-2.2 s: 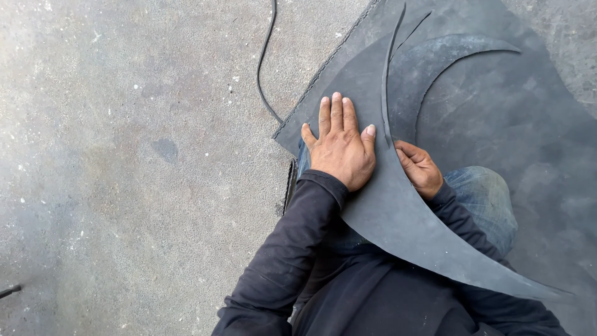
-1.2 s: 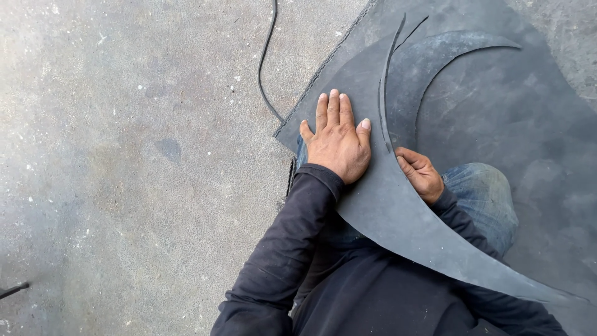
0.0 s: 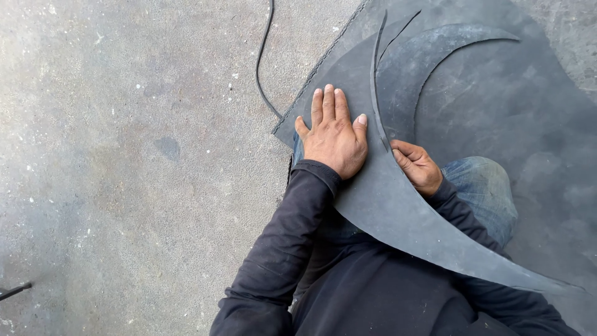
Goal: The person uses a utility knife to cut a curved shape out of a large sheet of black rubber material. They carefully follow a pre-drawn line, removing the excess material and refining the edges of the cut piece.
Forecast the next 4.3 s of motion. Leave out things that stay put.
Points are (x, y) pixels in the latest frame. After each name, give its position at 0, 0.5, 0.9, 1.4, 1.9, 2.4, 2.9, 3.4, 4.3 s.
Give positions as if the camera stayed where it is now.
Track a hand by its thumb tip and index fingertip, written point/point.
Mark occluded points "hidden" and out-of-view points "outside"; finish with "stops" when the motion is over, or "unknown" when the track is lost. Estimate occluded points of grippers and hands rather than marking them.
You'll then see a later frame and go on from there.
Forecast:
crescent-shaped black rubber piece: (373, 185) (372, 186) (370, 186) (368, 186) (366, 186) (364, 186) (363, 186) (362, 186) (355, 185)
right hand: (395, 154)/(384, 151) (398, 161)/(386, 159) (400, 168)/(389, 166) (401, 172)/(389, 169) (402, 176)/(392, 179) (402, 179)/(392, 185) (405, 183)/(394, 189) (406, 185)/(396, 194) (398, 180)/(388, 186)

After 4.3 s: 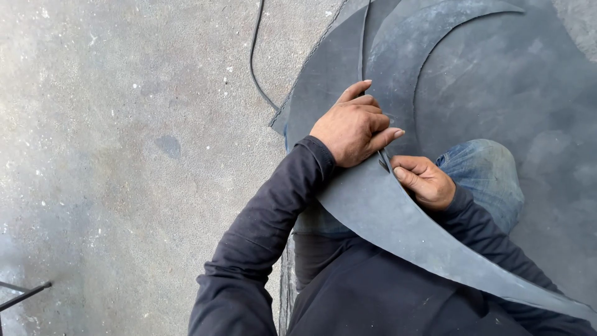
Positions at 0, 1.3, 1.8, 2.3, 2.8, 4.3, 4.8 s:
crescent-shaped black rubber piece: (353, 177) (348, 174) (347, 174) (346, 173) (345, 173) (352, 194) (350, 193)
yellow utility knife: (386, 165) (393, 178) (394, 182) (397, 187) (398, 190) (386, 189) (390, 195)
thin black rubber strip: (362, 75) (359, 73) (358, 72) (358, 72) (356, 72) (363, 100) (364, 101)
left hand: (400, 132)/(371, 139) (393, 124)/(368, 139) (392, 123)/(367, 138) (392, 123)/(366, 137) (390, 123)/(366, 137) (407, 163)/(373, 170) (405, 162)/(372, 170)
right hand: (398, 169)/(389, 176) (405, 184)/(393, 190) (408, 189)/(395, 196) (412, 192)/(399, 201) (413, 195)/(401, 206) (403, 194)/(388, 201) (406, 196)/(397, 211)

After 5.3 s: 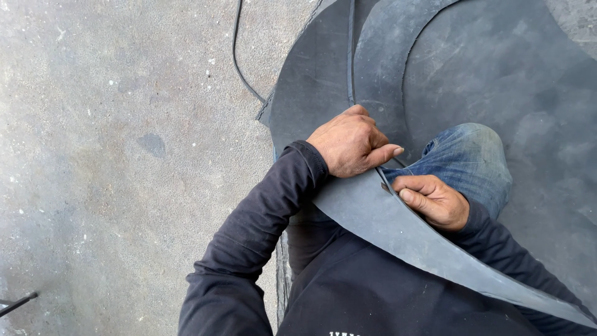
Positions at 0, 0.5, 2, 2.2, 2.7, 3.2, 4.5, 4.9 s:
crescent-shaped black rubber piece: (343, 185) (342, 184) (338, 184) (338, 183) (336, 182) (336, 182) (310, 126) (296, 94)
yellow utility knife: (386, 188) (389, 192) (394, 203) (395, 205) (423, 223) (427, 226) (390, 197) (384, 156)
thin black rubber strip: (351, 89) (348, 89) (344, 93) (344, 93) (342, 93) (343, 93) (346, 106) (331, 81)
left hand: (397, 149)/(363, 161) (397, 148)/(363, 160) (391, 149)/(360, 161) (392, 148)/(360, 160) (390, 146)/(358, 159) (389, 144)/(368, 157) (405, 175)/(372, 178) (384, 134)/(356, 145)
right hand: (404, 192)/(395, 205) (408, 197)/(396, 206) (415, 206)/(408, 222) (416, 207)/(409, 223) (421, 211)/(414, 227) (423, 215)/(415, 228) (412, 198)/(403, 211) (396, 157)/(387, 168)

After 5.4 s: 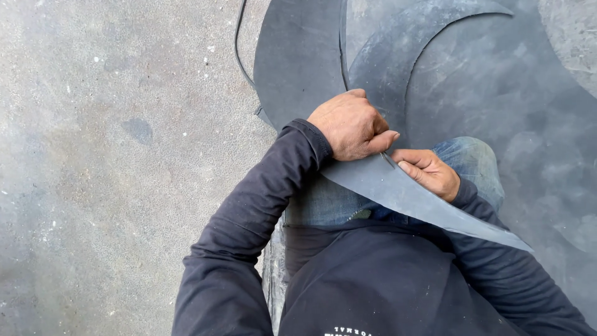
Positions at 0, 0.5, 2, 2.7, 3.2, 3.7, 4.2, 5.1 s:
yellow utility knife: (389, 161) (390, 168) (385, 175) (390, 185) (394, 191) (396, 195) (400, 200) (391, 196)
thin black rubber strip: (345, 79) (344, 80) (352, 87) (352, 85) (350, 85) (349, 85) (346, 84) (351, 108)
left hand: (393, 136)/(364, 146) (390, 136)/(359, 145) (394, 145)/(362, 152) (392, 143)/(358, 150) (392, 142)/(357, 149) (390, 142)/(357, 149) (388, 141)/(355, 149) (402, 165)/(368, 172)
right hand: (403, 163)/(389, 169) (406, 171)/(390, 173) (402, 179)/(389, 185) (408, 188)/(395, 197) (413, 190)/(405, 206) (415, 197)/(407, 213) (421, 201)/(411, 218) (409, 193)/(401, 208)

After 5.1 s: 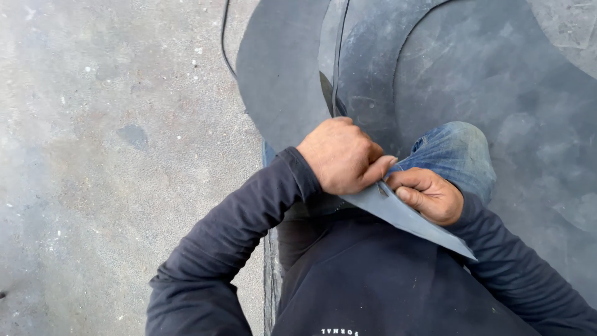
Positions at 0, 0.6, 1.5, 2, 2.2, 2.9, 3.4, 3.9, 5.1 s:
crescent-shaped black rubber piece: (285, 93) (274, 65) (266, 63) (266, 63) (265, 63) (265, 63) (275, 77) (275, 74) (270, 69)
yellow utility knife: (382, 191) (360, 153) (362, 152) (364, 157) (366, 160) (371, 166) (368, 172) (365, 167) (371, 176)
thin black rubber strip: (335, 105) (329, 76) (322, 74) (322, 73) (321, 74) (321, 77) (323, 92) stops
left hand: (389, 160)/(356, 169) (366, 129)/(338, 136) (363, 122)/(331, 131) (363, 121)/(331, 129) (361, 122)/(329, 130) (362, 123)/(331, 132) (372, 143)/(342, 151) (373, 142)/(346, 149) (370, 141)/(340, 149)
right hand: (400, 188)/(393, 203) (373, 153)/(364, 162) (379, 157)/(366, 158) (382, 161)/(369, 163) (384, 164)/(372, 165) (390, 170)/(376, 179) (386, 174)/(377, 185) (381, 169)/(365, 175) (389, 174)/(385, 192)

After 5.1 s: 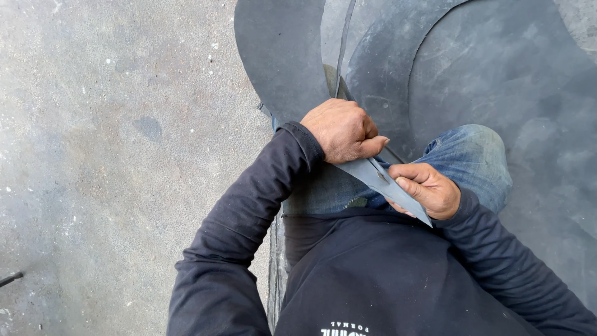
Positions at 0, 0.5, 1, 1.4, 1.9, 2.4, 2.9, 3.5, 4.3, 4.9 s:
crescent-shaped black rubber piece: (285, 67) (282, 67) (280, 65) (278, 63) (277, 65) (283, 69) (290, 85) (286, 75) (289, 73) (291, 78)
yellow utility knife: (382, 177) (388, 182) (423, 214) (424, 218) (425, 220) (427, 221) (429, 226) (417, 221) (444, 249) (434, 176)
thin black rubber strip: (337, 91) (336, 90) (335, 89) (333, 90) (332, 90) (336, 92) (354, 117) (353, 121) (356, 122) (370, 106)
left hand: (383, 142)/(352, 149) (381, 140)/(352, 148) (381, 139)/(353, 148) (379, 138)/(352, 148) (378, 139)/(350, 148) (389, 143)/(352, 150) (409, 185)/(369, 181) (406, 183)/(371, 179) (404, 183)/(367, 179) (404, 152)/(404, 147)
right hand: (401, 176)/(395, 195) (406, 180)/(401, 199) (415, 188)/(408, 209) (418, 192)/(409, 213) (421, 199)/(412, 217) (423, 198)/(408, 213) (425, 209)/(406, 210) (415, 195)/(401, 213) (442, 231)/(435, 248) (411, 184)/(411, 176)

